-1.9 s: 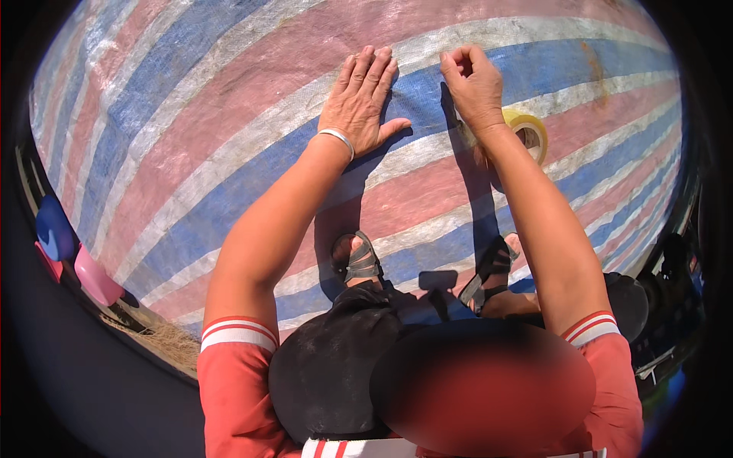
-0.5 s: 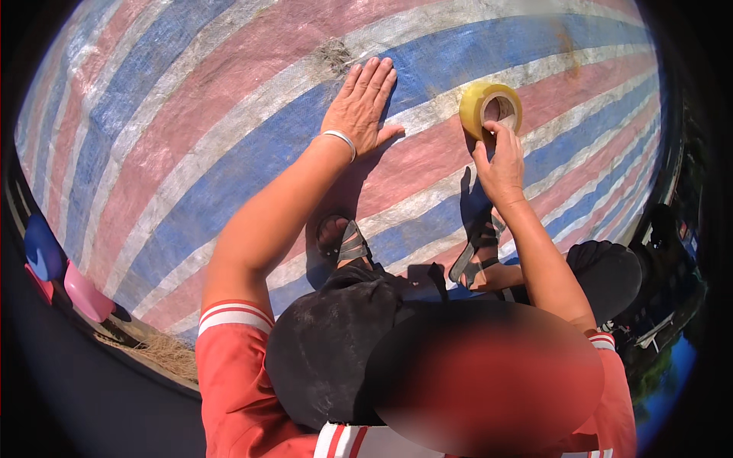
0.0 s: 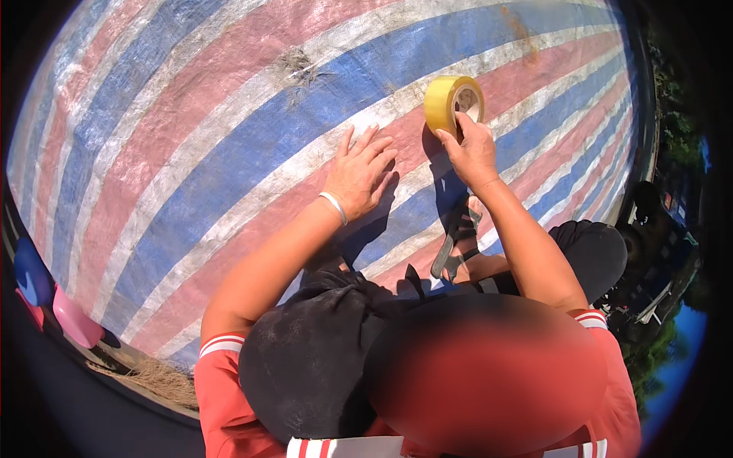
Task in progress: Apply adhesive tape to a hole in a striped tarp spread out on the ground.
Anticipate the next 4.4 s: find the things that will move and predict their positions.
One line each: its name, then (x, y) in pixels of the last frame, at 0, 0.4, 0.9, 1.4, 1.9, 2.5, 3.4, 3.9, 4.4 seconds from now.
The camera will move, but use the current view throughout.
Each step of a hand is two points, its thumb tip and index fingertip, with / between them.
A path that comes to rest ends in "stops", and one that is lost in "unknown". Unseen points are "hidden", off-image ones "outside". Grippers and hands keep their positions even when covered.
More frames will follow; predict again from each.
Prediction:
yellowish roll of clear tape: (455, 108) (424, 109) (411, 146) (401, 166) (478, 198) (492, 251) (460, 104) (456, 108) (456, 108)
strip of clear tape: hidden hidden hidden hidden hidden hidden hidden (282, 351) (306, 85)
left hand: (386, 175)/(396, 152) (407, 134)/(404, 99) (363, 128)/(355, 125) (241, 125)/(232, 128) (81, 361)/(80, 334) (105, 344)/(102, 293) (82, 369)/(67, 298) (109, 367)/(118, 328) (254, 113)/(252, 120)
right hand: (440, 133)/(450, 118) (423, 156)/(427, 130) (397, 140)/(410, 91) (396, 172)/(385, 138) (484, 305)/(470, 294) (551, 362)/(555, 358) (444, 136)/(442, 127) (446, 352)/(448, 318) (356, 57)/(360, 58)

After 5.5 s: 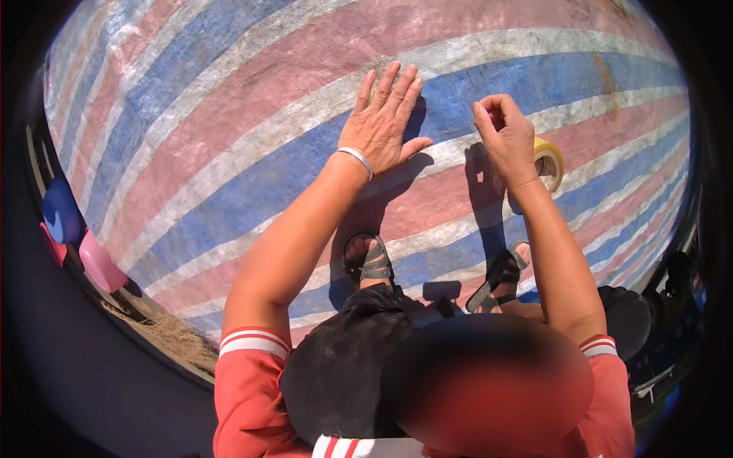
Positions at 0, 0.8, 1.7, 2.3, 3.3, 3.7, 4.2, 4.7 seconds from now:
yellowish roll of clear tape: (545, 166) (545, 166) (545, 166) (545, 166) (545, 166) (536, 170) (532, 173) (494, 177)
left hand: (427, 128)/(405, 73) (380, 70)/(358, 20) (438, 122)/(427, 65) (343, 151)/(292, 116) (446, 100)/(429, 43) (333, 26)/outside (495, 179)/(507, 143) (470, 157)/(468, 150)
right hand: (474, 107)/(482, 108) (449, 150)/(455, 152) (429, 165)/(434, 168) (439, 163)/(445, 166) (513, 170)/(516, 173) (508, 184)/(533, 172) (505, 194)/(516, 188) (472, 201)/(488, 179)

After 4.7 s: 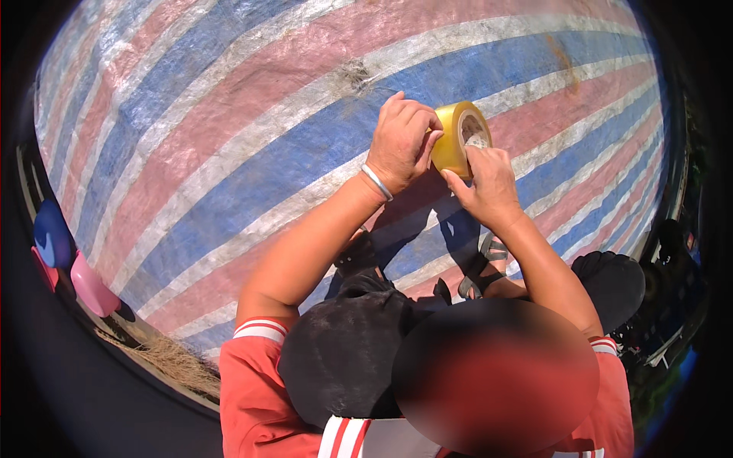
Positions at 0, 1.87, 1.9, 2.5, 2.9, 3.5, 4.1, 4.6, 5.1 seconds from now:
yellowish roll of clear tape: (460, 140) (524, 215) (527, 193) (546, 137) (500, 121) (462, 128) (454, 115) (446, 128) (446, 128)
strip of clear tape: hidden hidden hidden (249, 389) (244, 374) (276, 370) (277, 371) (330, 330) (353, 60)
left hand: (439, 134)/(436, 127) outside outside/(173, 447) (133, 348)/(150, 364) (139, 338)/(158, 337) (156, 300)/(194, 338) (172, 327)/(202, 352) (195, 300)/(210, 310) (304, 69)/(298, 80)
right hand: (448, 177)/(459, 154) (441, 312)/(473, 260) (390, 268)/(420, 212) (544, 139)/(541, 119) (491, 155)/(487, 137) (447, 162)/(445, 149) (420, 153)/(385, 124) (422, 338)/(434, 298) (394, 40)/(401, 43)

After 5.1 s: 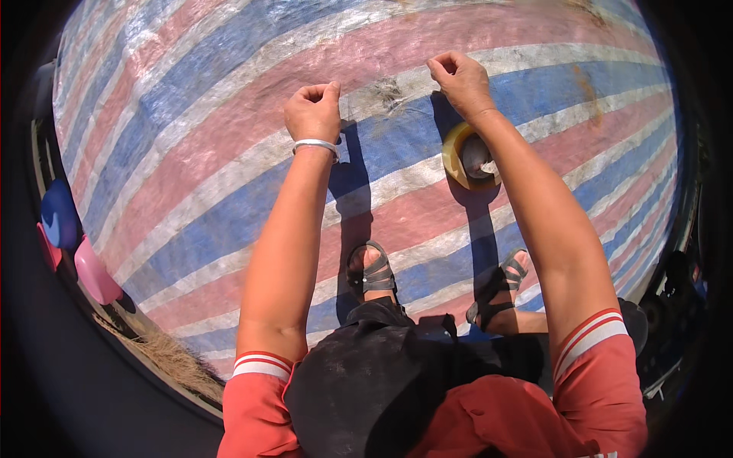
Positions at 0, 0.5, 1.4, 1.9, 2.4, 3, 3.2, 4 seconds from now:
yellowish roll of clear tape: (473, 157) (473, 157) (473, 157) (471, 154) (467, 156) (476, 163) (473, 162) (467, 142)
strip of clear tape: (384, 78) (367, 69) hidden hidden hidden hidden hidden hidden
left hand: (333, 82)/(326, 93) (360, 93)/(350, 93) (411, 112)/(398, 58) (345, 103)/(311, 61) (380, 182)/(379, 153) (452, 160)/(465, 142) (446, 156)/(456, 141) (424, 135)/(432, 127)
right hand: (426, 61)/(432, 65) (382, 55)/(367, 35) (453, 77)/(444, 67) (481, 170)/(475, 161) (461, 187)/(463, 176) (472, 203)/(478, 186) (468, 201)/(474, 185) (450, 181)/(464, 164)

